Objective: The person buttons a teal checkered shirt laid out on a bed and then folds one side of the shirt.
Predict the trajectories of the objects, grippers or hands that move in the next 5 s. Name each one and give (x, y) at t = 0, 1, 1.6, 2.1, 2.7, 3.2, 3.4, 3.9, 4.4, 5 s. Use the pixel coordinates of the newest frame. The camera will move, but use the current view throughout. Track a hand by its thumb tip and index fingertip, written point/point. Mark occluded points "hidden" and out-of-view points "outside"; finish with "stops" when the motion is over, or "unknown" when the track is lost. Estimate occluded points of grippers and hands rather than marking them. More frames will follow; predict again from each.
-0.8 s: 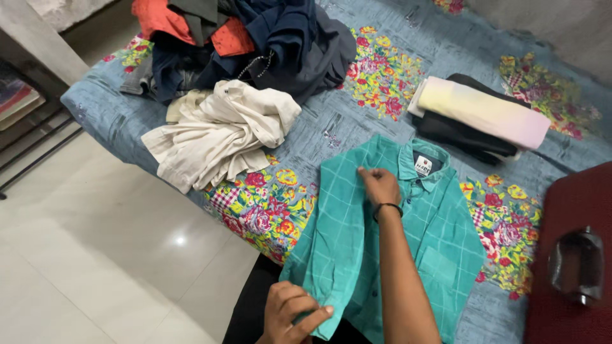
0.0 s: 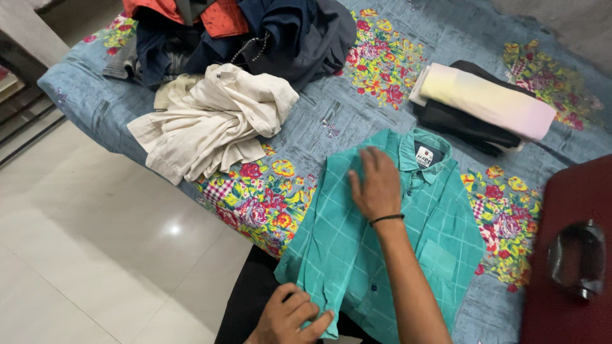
left hand: (321, 322)/(329, 315) (319, 313)/(316, 299) (341, 202)/(335, 193) (331, 217)/(325, 205) (346, 228)/(346, 196) (346, 231)/(344, 197) (344, 232)/(339, 195) (311, 253)/(281, 234) (303, 251)/(282, 252) (299, 270)/(290, 262)
right hand: (350, 173)/(362, 149) (327, 179)/(337, 152) (361, 215)/(357, 214) (356, 209)/(366, 213) (353, 213)/(364, 195) (347, 215)/(365, 192) (344, 217)/(352, 199) (348, 204)/(349, 200) (336, 187)/(327, 162) (324, 159)/(319, 154)

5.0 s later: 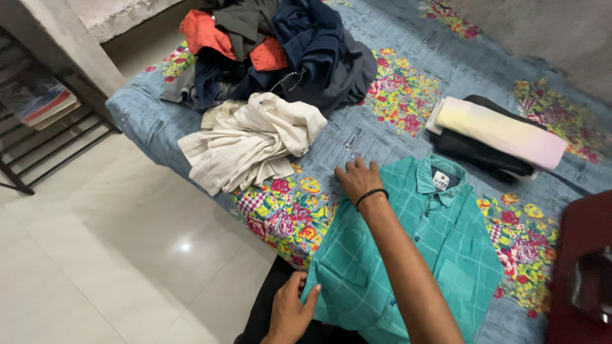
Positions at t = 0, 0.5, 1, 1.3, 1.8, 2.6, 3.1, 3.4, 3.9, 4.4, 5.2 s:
teal checkered shirt: (408, 252) (411, 255) (416, 261) (419, 260) (424, 261) (423, 258) (422, 253) (428, 255) (427, 253) (432, 250) (436, 257)
left hand: (319, 286)/(310, 278) (322, 312)/(323, 295) outside/(357, 335) outside/(377, 343) outside (359, 342)/outside (364, 341)/(362, 341) (363, 333)/(362, 328) (368, 298)/(378, 278) (407, 275)/(404, 235) (408, 275)/(402, 235)
right hand: (344, 180)/(339, 176) (376, 191)/(374, 189) (431, 230)/(426, 227) (431, 231)/(425, 224) (433, 223)/(426, 219) (413, 210)/(429, 211) (417, 216)/(427, 210) (423, 217)/(424, 202) (427, 212)/(442, 187) (433, 204)/(440, 190) (399, 208)/(414, 184)

